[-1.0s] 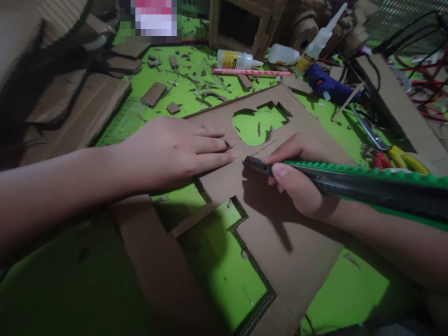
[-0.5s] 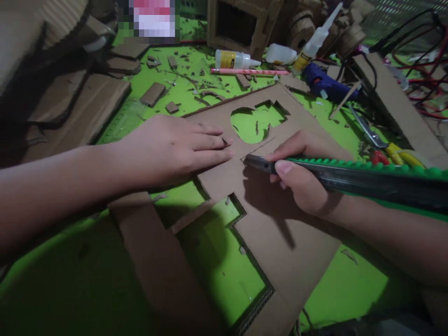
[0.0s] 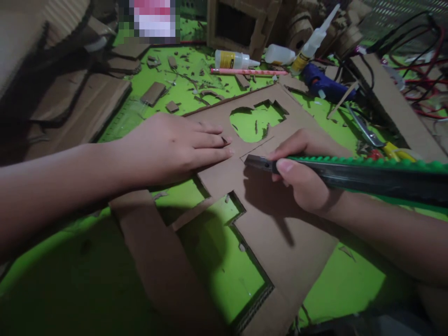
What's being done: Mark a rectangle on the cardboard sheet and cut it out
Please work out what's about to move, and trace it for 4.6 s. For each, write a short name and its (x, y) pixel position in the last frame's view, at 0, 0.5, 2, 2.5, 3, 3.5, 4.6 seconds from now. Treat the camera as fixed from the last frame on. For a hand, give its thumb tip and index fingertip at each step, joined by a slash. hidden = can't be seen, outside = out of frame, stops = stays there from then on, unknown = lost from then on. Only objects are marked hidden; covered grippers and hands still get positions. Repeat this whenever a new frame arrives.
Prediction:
green and black utility knife: (350, 175) (350, 179) (359, 187) (357, 188) (358, 190) (358, 191) (375, 196)
left hand: (206, 154)/(230, 160) (204, 156)/(232, 163) (203, 156)/(231, 162) (202, 156)/(229, 162) (202, 158)/(231, 162) (203, 159)/(232, 163) (197, 146)/(232, 152)
right hand: (268, 163)/(266, 169) (265, 167)/(269, 177) (268, 173)/(266, 181) (273, 174)/(274, 183) (272, 177)/(273, 186) (270, 179)/(273, 186) (274, 174)/(276, 183)

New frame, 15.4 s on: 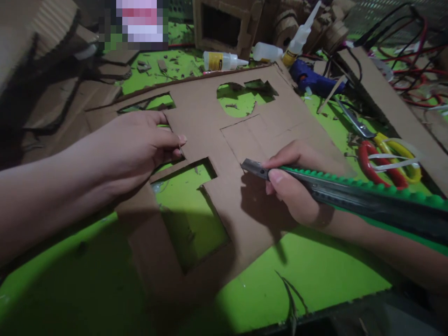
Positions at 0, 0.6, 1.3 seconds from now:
left hand: (189, 146)/(192, 137) (176, 152)/(190, 134) (186, 149)/(194, 135)
right hand: (262, 175)/(265, 178) (268, 177)/(270, 181) (268, 182)/(268, 185)

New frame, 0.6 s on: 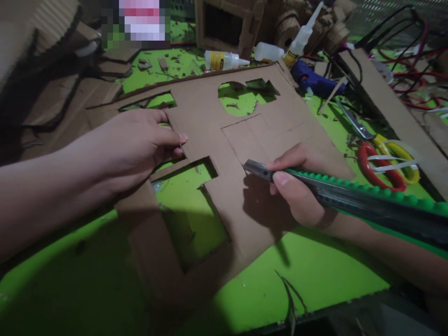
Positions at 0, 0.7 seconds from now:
left hand: (177, 151)/(191, 133) (187, 148)/(195, 134)

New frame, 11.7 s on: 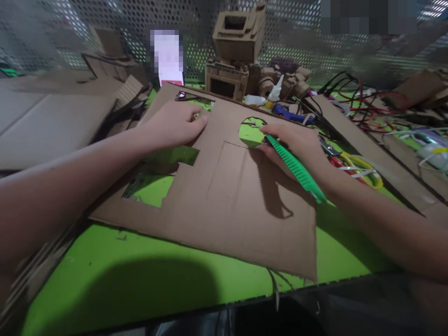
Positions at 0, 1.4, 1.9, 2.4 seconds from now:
cardboard sheet with cut-outs: (214, 175) (252, 169) (231, 165) (230, 164)
left hand: (206, 117)/(202, 120) (227, 179)/(222, 181) (223, 176)/(229, 172) (227, 181)/(232, 168)

